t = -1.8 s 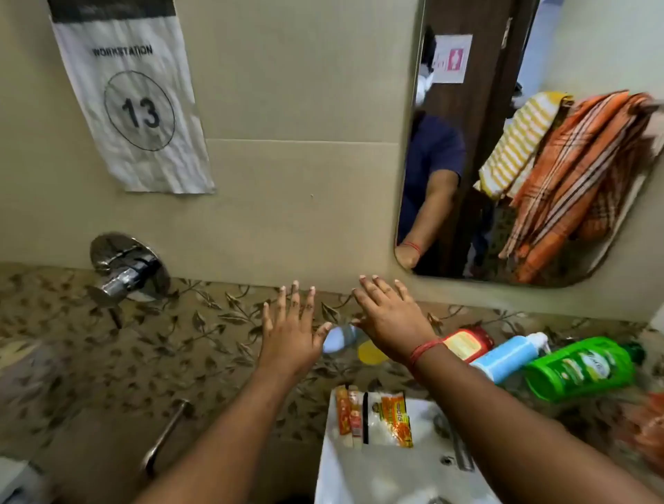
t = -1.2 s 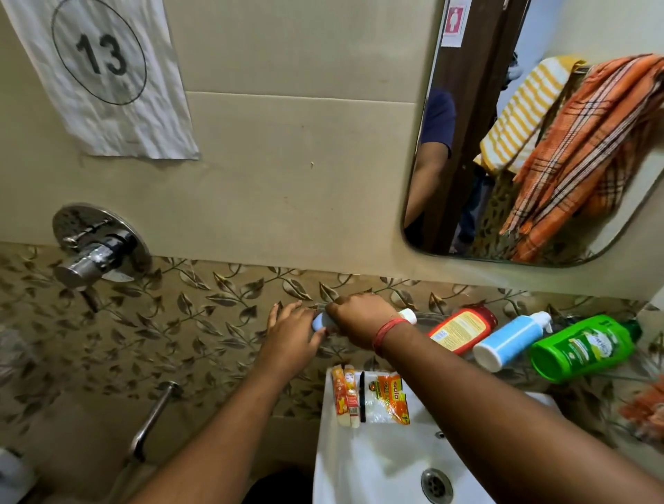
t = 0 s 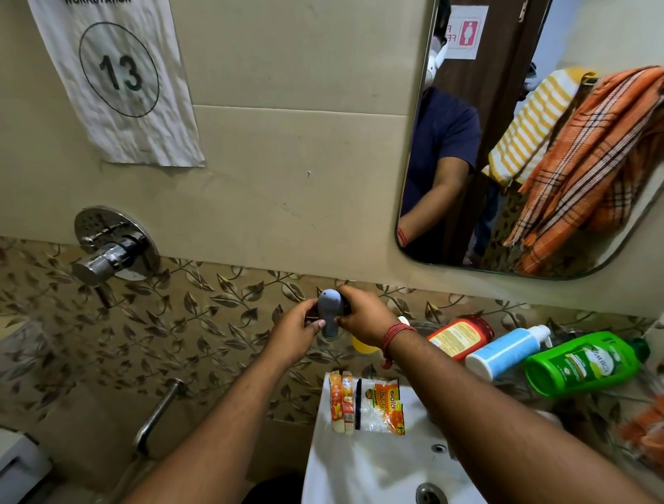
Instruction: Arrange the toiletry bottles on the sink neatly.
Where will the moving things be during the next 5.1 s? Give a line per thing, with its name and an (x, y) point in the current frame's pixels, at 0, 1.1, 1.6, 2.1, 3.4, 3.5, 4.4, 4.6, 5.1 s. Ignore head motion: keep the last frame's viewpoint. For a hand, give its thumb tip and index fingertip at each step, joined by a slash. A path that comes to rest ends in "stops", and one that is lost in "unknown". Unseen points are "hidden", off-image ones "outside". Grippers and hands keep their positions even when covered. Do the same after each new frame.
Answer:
small yellow squeeze bottle: (366, 344) (373, 341) (393, 304) (397, 312) (385, 317) stops
red shampoo bottle: (458, 339) (458, 339) (458, 339) (458, 339) (458, 339) (458, 339) (453, 346) (453, 349) (462, 309)
left hand: (321, 321)/(321, 298) (364, 348)/(366, 337) (374, 337)/(369, 302) (377, 333)/(374, 295) (376, 342)/(366, 302) (373, 345)/(361, 310) (430, 360)/(426, 356) (424, 366)/(421, 354) (447, 339)/(455, 320)
right hand: (337, 317)/(329, 296) (380, 340)/(362, 326) (394, 298)/(386, 287) (393, 318)/(391, 297) (389, 327)/(390, 295) (402, 320)/(404, 285) (439, 379)/(450, 365) (432, 383)/(453, 364) (450, 339)/(465, 308)

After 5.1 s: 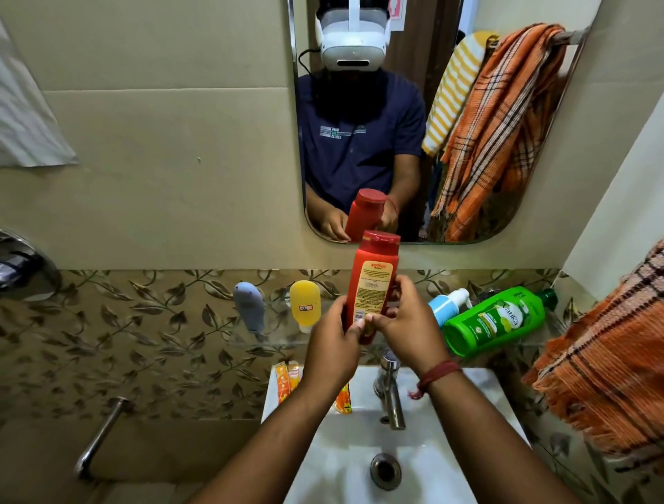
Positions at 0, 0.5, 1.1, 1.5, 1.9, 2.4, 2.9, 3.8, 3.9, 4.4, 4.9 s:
light blue pump bottle: (444, 309) (444, 309) (444, 309) (444, 309) (444, 309) (433, 319) (438, 299) (444, 291) stops
left hand: (363, 316)/(367, 297) (365, 308)/(364, 287) (365, 309)/(364, 287) (364, 311)/(359, 291) (395, 334)/(388, 324) (415, 332)/(401, 323) (418, 347)/(412, 318) (435, 332)/(416, 290) stops
right hand: (366, 316)/(377, 283) (376, 305)/(379, 268) (378, 306)/(379, 274) (380, 307)/(387, 270) (419, 339)/(424, 329) (421, 353)/(426, 338) (429, 307)/(445, 281) (436, 303)/(443, 277) (438, 304)/(444, 276) (433, 305)/(445, 279) (431, 304)/(446, 279)

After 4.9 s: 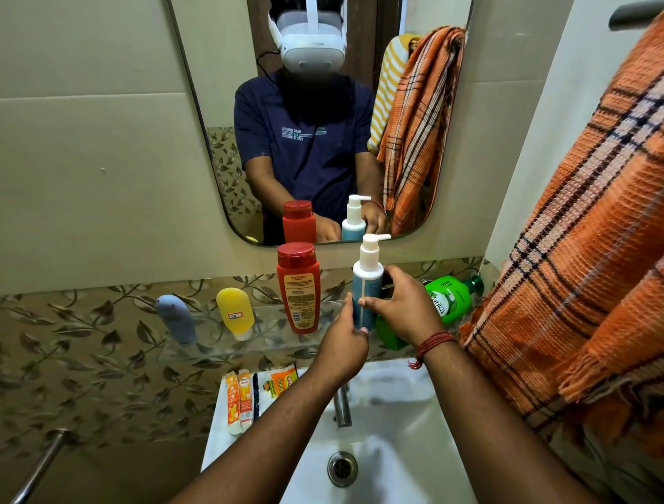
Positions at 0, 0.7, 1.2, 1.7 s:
green pump bottle: (440, 302) (440, 302) (430, 314) (440, 319)
left hand: (364, 326)/(347, 286) (390, 348)/(373, 312) (401, 344)/(386, 315) (422, 352)/(410, 336)
right hand: (359, 301)/(373, 275) (428, 318)/(440, 322) (411, 318)/(410, 319) (425, 331)/(420, 328)

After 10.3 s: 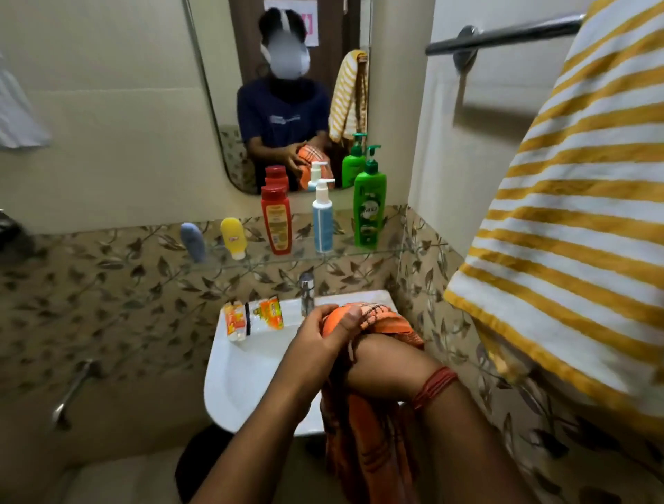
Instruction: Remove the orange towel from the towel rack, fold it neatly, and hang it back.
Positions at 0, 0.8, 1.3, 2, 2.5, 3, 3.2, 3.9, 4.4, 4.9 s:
orange plaid towel: (368, 400) (285, 397) (303, 393) (324, 411) (319, 420) (341, 408) (350, 404) (333, 372) (324, 342) (321, 329)
left hand: (358, 306)/(349, 301) (278, 316)/(305, 317) (295, 302)/(315, 305) (304, 296)/(327, 307) (317, 298)/(328, 318) (344, 298)/(344, 287) (344, 288)/(342, 270) (300, 249)/(310, 244) (274, 249)/(289, 250) (269, 253)/(276, 251)
right hand: (336, 367)/(325, 361) (302, 314)/(302, 311) (340, 309)/(326, 314) (332, 329)/(319, 298) (333, 310)/(329, 315) (335, 267)/(334, 286) (339, 242)/(336, 262) (314, 269)/(323, 265) (344, 210)/(350, 230) (346, 207)/(348, 227)

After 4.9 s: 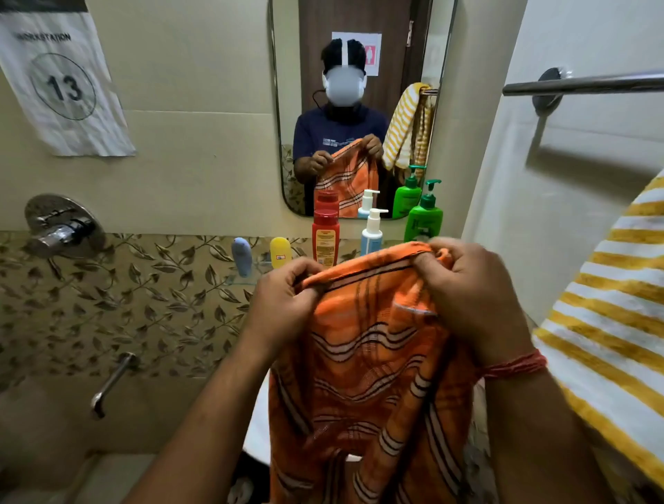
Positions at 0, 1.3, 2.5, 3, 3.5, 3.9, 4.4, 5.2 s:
orange plaid towel: (371, 374) (344, 338) (347, 340) (342, 361) (338, 348) (330, 358) (330, 352) (324, 360)
left hand: (324, 283)/(332, 283) (273, 237)/(277, 242) (271, 226)/(277, 248) (364, 266)/(363, 248) (304, 238)/(322, 238) (353, 257)/(357, 233) (305, 228)/(316, 243) (339, 259)/(331, 221)
right hand: (413, 248)/(413, 269) (392, 226)/(394, 256) (404, 219)/(401, 240) (344, 235)/(345, 238) (359, 275)/(366, 283) (353, 244)/(351, 269) (371, 271)/(365, 284) (356, 268)/(343, 275)

